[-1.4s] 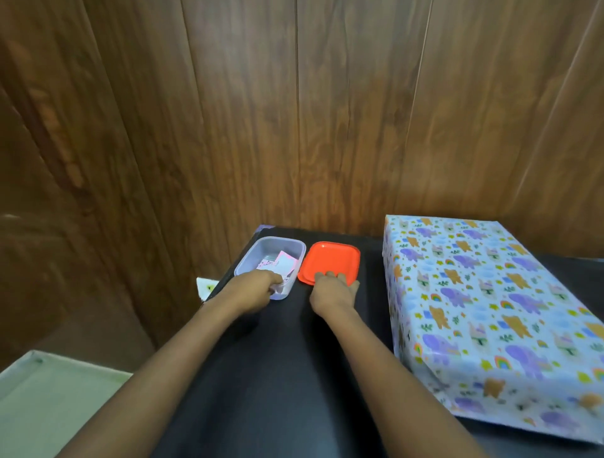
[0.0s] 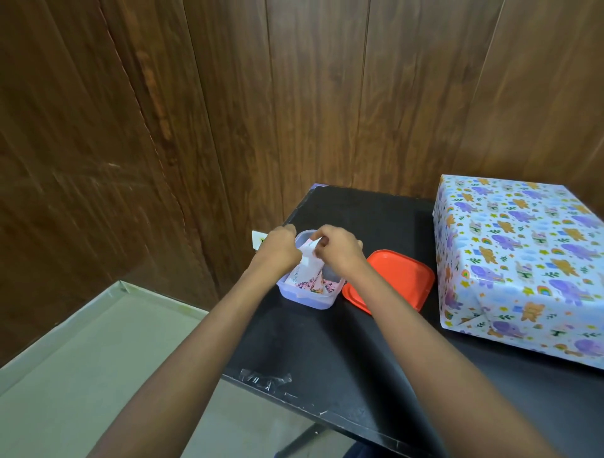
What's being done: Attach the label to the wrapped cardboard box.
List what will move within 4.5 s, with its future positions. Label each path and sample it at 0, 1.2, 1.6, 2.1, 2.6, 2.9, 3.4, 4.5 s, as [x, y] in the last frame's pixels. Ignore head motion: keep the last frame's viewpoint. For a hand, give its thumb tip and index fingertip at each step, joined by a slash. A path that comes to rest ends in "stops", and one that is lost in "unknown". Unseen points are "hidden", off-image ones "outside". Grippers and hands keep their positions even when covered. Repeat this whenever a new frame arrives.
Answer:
white and pink gift label: [308, 263] [426, 231] [463, 284] [487, 252] [544, 222] [548, 194] [535, 198] [535, 199]
white backing paper: [304, 257] [340, 247] [420, 362] [422, 373] stops
left hand: [296, 249]/[295, 233] [319, 234]/[331, 233] [396, 351]/[404, 352] [473, 253]/[486, 254] [518, 238]/[539, 214] [517, 191]/[525, 180] [505, 183]/[515, 184] [529, 202]/[520, 186]
right hand: [326, 247]/[310, 238] [430, 230]/[432, 234] [473, 286]/[483, 291] [477, 276]/[479, 259] [574, 215]/[590, 229] [572, 202]/[584, 202] [565, 204]/[562, 203] [542, 207]/[545, 197]

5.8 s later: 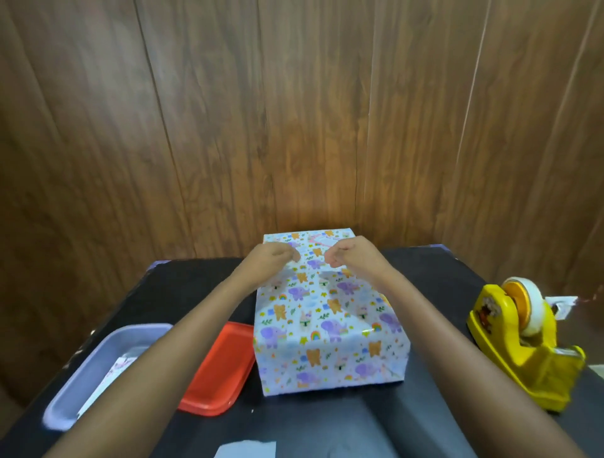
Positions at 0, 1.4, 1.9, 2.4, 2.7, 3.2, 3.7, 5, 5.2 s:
clear plastic container: [106, 372] [150, 351] [142, 355] [155, 393] [163, 391] [161, 393] hidden hidden hidden
orange plastic lid: [219, 368] [221, 351] [176, 309] [143, 349] [144, 351] [148, 345] [149, 340] [166, 320] [166, 314]
left hand: [291, 252]/[299, 262] [104, 395]/[106, 372] [97, 394]/[91, 369] [81, 371]/[91, 375] [69, 384]/[78, 382] [71, 355]/[73, 371] [99, 327]/[84, 340] [127, 293]/[108, 307] [129, 289]/[118, 306]
right hand: [338, 255]/[328, 263] [216, 398]/[204, 388] [200, 292]/[184, 283] [172, 305]/[165, 306] [175, 311]/[172, 315] [179, 311]/[189, 312] [161, 273]/[157, 314] [171, 260]/[184, 281] [173, 271]/[165, 305]

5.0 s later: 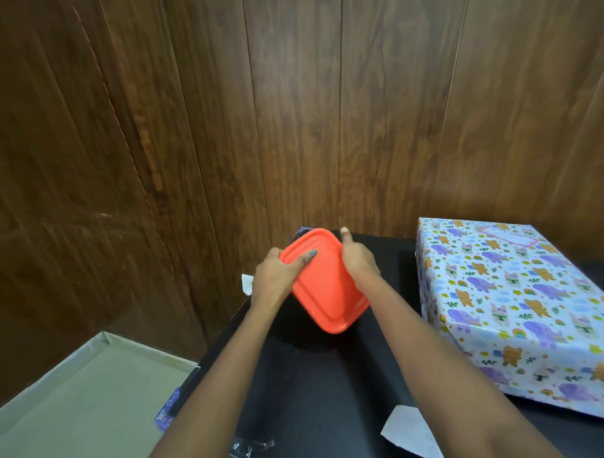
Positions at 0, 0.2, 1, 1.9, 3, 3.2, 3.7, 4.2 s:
orange plastic lid: [326, 280] [323, 275] [319, 229] stops
gift-wrapped box: [510, 300] [510, 300] [510, 300] [510, 300] [471, 274] [471, 272] [466, 270] [466, 270]
left hand: [314, 249]/[293, 258] [309, 246]/[294, 259] [303, 234]/[298, 228] [372, 218]/[380, 214] [466, 301]/[464, 265] [464, 297]/[462, 262] [556, 303]/[550, 268] outside
right hand: [346, 227]/[345, 249] [343, 238]/[329, 267] [329, 248]/[328, 234] [416, 224]/[404, 220] [551, 318]/[554, 281] [547, 313]/[551, 278] outside outside

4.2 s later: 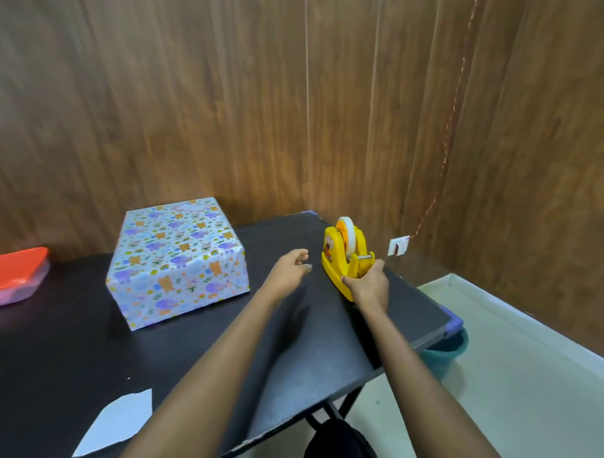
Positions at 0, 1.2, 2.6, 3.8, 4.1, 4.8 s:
white backing paper: [116, 421] [116, 421] [122, 420] [224, 236] [258, 221] [385, 199]
yellow tape dispenser: [345, 257] [361, 253] [368, 260] stops
left hand: [308, 267]/[306, 252] [323, 256]/[324, 253] [116, 428]/[124, 402] [215, 219]/[210, 226] [247, 210]/[244, 205] [376, 186]/[381, 184]
right hand: [344, 277]/[369, 267] [365, 270]/[390, 257] [115, 415]/[133, 413] [233, 225]/[215, 214] [257, 202]/[256, 203] [387, 185]/[392, 180]

